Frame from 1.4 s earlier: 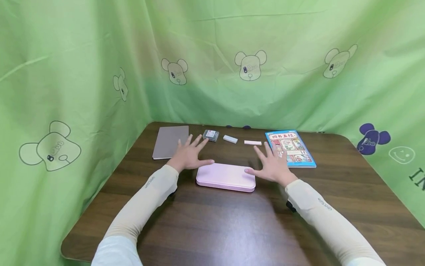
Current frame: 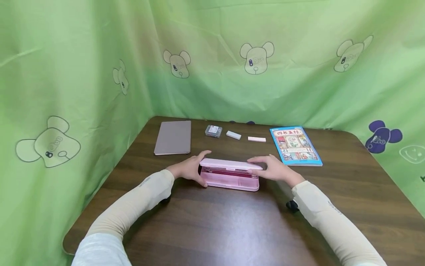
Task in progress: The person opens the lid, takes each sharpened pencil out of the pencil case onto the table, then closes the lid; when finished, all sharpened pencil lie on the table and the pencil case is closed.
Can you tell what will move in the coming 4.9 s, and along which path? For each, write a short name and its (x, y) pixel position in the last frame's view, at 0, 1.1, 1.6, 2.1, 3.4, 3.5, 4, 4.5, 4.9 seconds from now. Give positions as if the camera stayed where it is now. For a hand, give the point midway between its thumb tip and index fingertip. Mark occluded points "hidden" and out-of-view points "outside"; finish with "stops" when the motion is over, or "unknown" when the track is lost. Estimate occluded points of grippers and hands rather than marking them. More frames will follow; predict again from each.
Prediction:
pink pencil case: (229, 176) (230, 169) stops
red pencil: hidden (229, 174) (229, 174) (229, 174) (231, 167) (233, 166) (249, 165) (276, 168) (290, 171)
right hand: (252, 167) (260, 144) (265, 144) (258, 173) (258, 175) (259, 173) (277, 169) (305, 174) (320, 178)

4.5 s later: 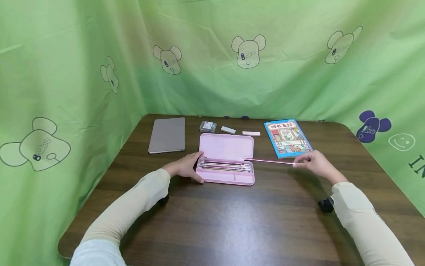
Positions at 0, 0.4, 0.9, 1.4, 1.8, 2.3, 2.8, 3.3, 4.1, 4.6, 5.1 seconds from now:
red pencil: (271, 162) (284, 164) (284, 168) stops
right hand: (299, 167) (314, 170) (313, 173) (312, 176) (306, 169) (289, 164) (272, 163) (258, 165) (252, 171) (253, 168) (261, 168)

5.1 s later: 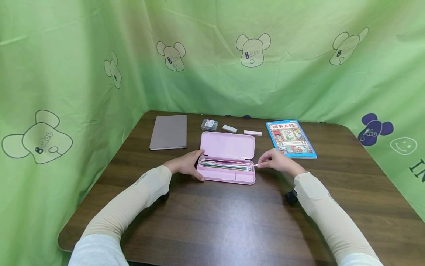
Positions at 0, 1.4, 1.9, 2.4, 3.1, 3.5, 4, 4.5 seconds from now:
red pencil: (234, 163) (271, 166) (281, 168) (283, 171) stops
right hand: (262, 167) (300, 171) (311, 174) (312, 177) (310, 178) (307, 176) (299, 174) (291, 174)

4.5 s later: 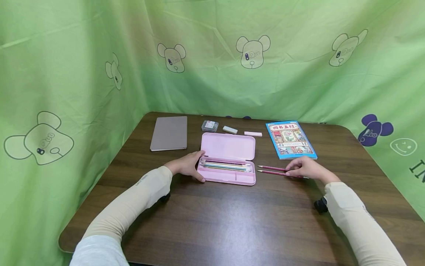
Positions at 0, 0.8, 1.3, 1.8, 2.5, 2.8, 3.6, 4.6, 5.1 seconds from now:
teal pencil: (226, 168) (226, 168) (226, 168) (226, 168) (226, 168) (226, 168) (227, 165) (236, 161) (247, 161)
right hand: (291, 174) (279, 172) (269, 170) (260, 169) (252, 171) (252, 171) (252, 172) (263, 166) (274, 167)

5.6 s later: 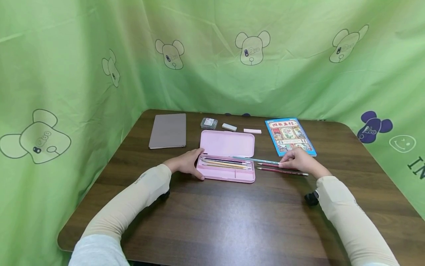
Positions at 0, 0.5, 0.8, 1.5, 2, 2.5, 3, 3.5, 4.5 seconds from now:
teal pencil: (257, 160) (270, 162) (277, 165) (285, 173) stops
right hand: (284, 167) (298, 170) (307, 174) (318, 181) (318, 183) (317, 181) (313, 178) (300, 174) (276, 168)

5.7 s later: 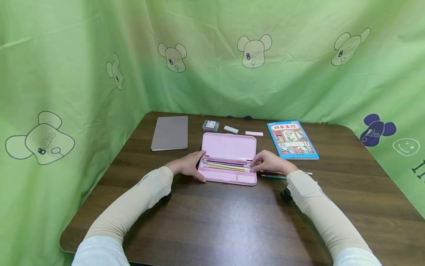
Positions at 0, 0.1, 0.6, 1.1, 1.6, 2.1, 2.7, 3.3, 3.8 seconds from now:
pale yellow pencil: (228, 167) (228, 167) (228, 167) (228, 166) (233, 164) (242, 165) (253, 165) (266, 169) (278, 172)
right hand: (255, 170) (254, 171) (254, 172) (254, 171) (258, 167) (268, 168) (281, 171) (294, 175) (306, 178)

